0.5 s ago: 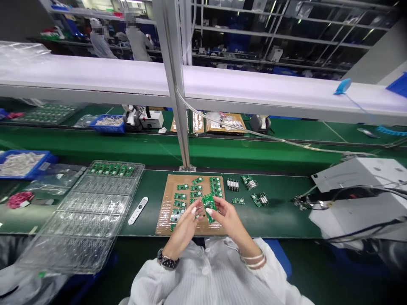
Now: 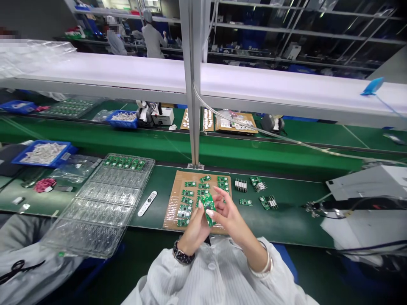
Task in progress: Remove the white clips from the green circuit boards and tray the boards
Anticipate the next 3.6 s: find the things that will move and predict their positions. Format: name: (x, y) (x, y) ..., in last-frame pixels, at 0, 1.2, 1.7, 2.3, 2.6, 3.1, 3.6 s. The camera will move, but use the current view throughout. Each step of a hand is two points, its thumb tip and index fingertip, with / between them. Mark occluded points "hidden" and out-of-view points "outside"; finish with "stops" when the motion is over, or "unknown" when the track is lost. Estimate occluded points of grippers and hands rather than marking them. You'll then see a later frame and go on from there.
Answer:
green circuit board: (208, 207) (197, 200) (196, 202) stops
stack of green circuit boards: (206, 209) (192, 201) (191, 202) stops
left hand: (206, 201)/(215, 197) (189, 201)/(198, 197) (191, 205)/(199, 195) (190, 204)/(199, 195) (190, 203)/(198, 194) (189, 206)/(197, 190) (188, 205)/(196, 196)
right hand: (209, 212)/(213, 189) (206, 211)/(209, 197) (207, 211)/(209, 205) (206, 211)/(212, 206) stops

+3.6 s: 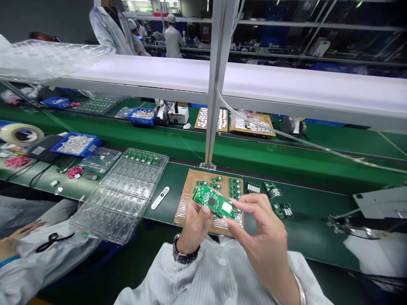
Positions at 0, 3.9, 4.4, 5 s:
green circuit board: (216, 203) hidden hidden (262, 172)
stack of green circuit boards: (209, 203) hidden hidden (253, 171)

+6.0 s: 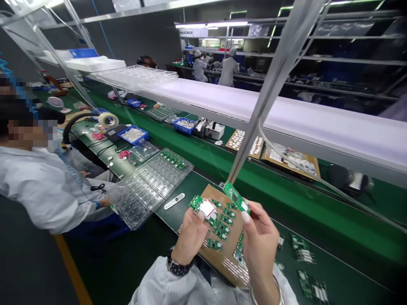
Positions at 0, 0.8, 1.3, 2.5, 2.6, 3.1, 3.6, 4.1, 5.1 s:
green circuit board: (236, 198) (189, 172) (185, 171) stops
stack of green circuit boards: (203, 208) (126, 167) (128, 168) (143, 162) (146, 163) (150, 164) (144, 168) (131, 180) (191, 200)
white clip: (207, 208) (127, 167) (129, 168) (145, 163) (148, 165) (152, 166) (145, 160) (167, 167) (255, 250)
left hand: (204, 211)/(208, 200) (122, 164)/(131, 166) (123, 165)/(132, 167) (140, 159)/(152, 165) (141, 160)/(154, 166) (145, 162)/(157, 167) (140, 165)/(153, 168) (128, 177)/(136, 177) (192, 201)/(195, 200)
right hand: (241, 212)/(244, 205) (188, 172)/(192, 176) (185, 174)/(191, 177) (140, 168)/(143, 157) (144, 169)/(146, 159) (148, 169)/(150, 161) (142, 162)/(144, 157) (161, 166)/(170, 165) (248, 244)/(262, 253)

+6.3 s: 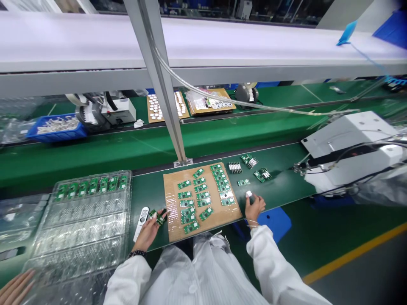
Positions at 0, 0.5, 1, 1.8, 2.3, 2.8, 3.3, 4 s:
stack of green circuit boards: (156, 217) (161, 219) (156, 221) (158, 224) (182, 225) (195, 222) (158, 215) (163, 213)
cardboard sheet with rows of circuit boards: (200, 198) (200, 198) (200, 198) (200, 204) (231, 212) (247, 222) (259, 218) (246, 211)
left hand: (159, 215)/(158, 213) (132, 211)/(140, 210) (152, 217)/(157, 215) (157, 217)/(161, 215) (183, 222)/(187, 218) (197, 220)/(200, 217) (159, 209)/(162, 208) (163, 206)/(166, 206)
right hand: (247, 196)/(252, 196) (237, 202)/(239, 203) (233, 205)/(235, 206) (239, 207)/(238, 211) (274, 229)/(274, 232) (292, 251)/(295, 257) (300, 253)/(301, 260) (287, 239)/(286, 244)

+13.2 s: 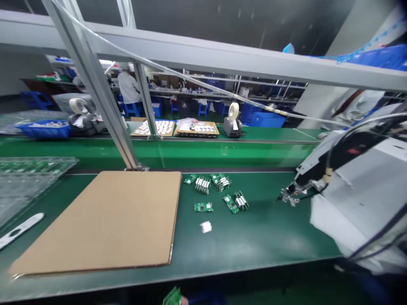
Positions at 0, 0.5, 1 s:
stack of green circuit boards: hidden (105, 296) (72, 249)

